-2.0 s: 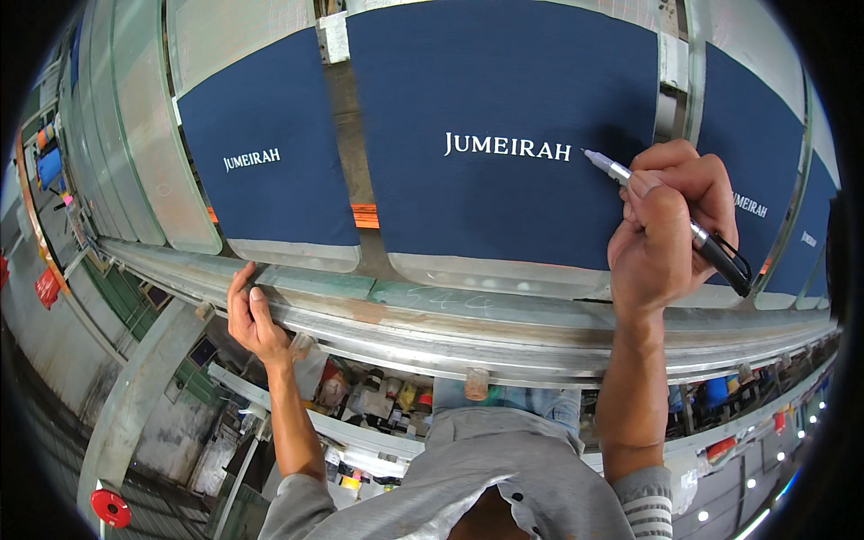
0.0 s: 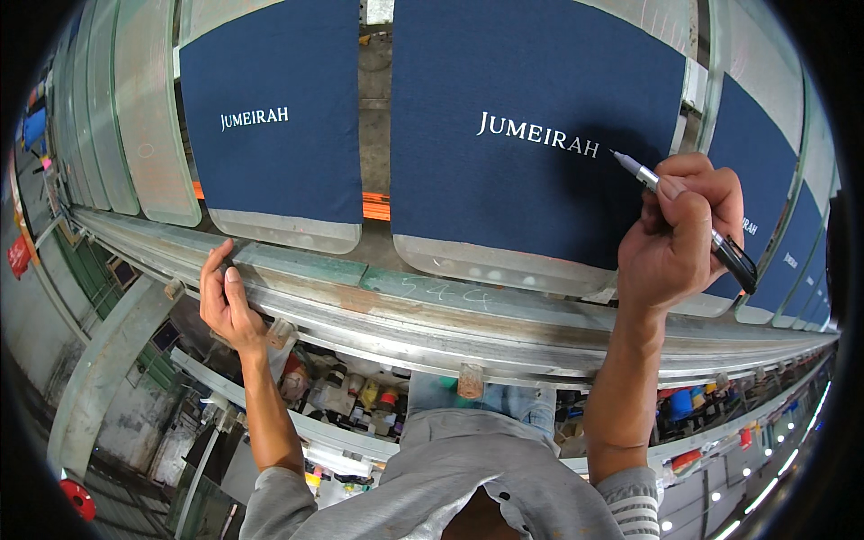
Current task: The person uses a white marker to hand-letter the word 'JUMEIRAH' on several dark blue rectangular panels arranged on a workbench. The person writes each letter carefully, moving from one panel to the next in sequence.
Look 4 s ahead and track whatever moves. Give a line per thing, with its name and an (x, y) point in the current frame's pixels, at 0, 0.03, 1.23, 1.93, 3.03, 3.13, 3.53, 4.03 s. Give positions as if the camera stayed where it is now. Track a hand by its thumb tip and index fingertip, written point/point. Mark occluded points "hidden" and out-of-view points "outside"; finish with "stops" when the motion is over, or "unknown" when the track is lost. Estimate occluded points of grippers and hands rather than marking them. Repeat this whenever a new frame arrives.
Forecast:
silver and black marker pen: (690, 215) (690, 215) (586, 204) stops
right hand: (680, 182)/(681, 195) (680, 182)/(681, 196) (545, 166)/(559, 171) stops

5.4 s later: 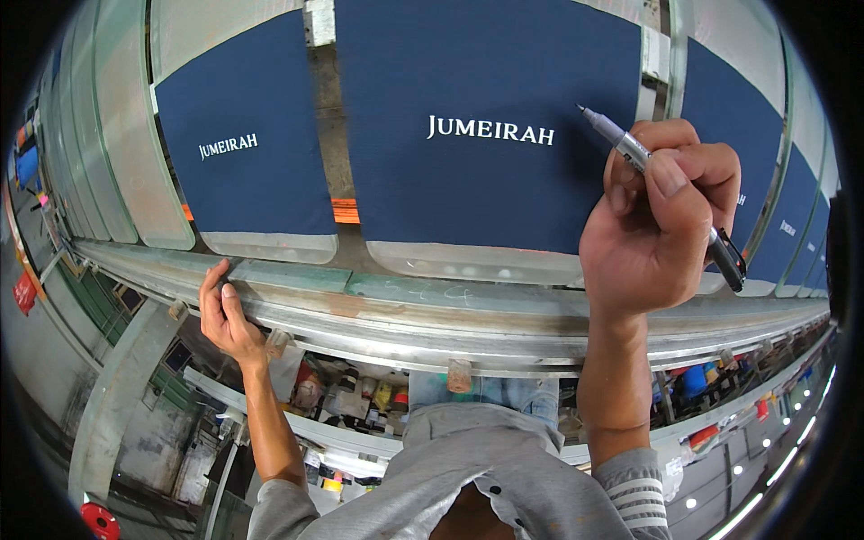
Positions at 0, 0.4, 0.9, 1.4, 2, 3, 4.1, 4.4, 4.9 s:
silver and black marker pen: (671, 189) (683, 195) (737, 220) (534, 281) (524, 247) (531, 247) stops
left hand: (225, 285)/(233, 284) (226, 285)/(236, 289) (239, 272)/(237, 265) (244, 302)/(237, 299) (250, 325)/(238, 310) stops
right hand: (665, 169)/(677, 163) (687, 184)/(681, 172) (728, 198)/(728, 194) (540, 229)/(557, 255) (526, 198)/(534, 218) (535, 206)/(544, 212) (526, 191)/(531, 210) (536, 211)/(544, 219) (534, 207)/(544, 213)

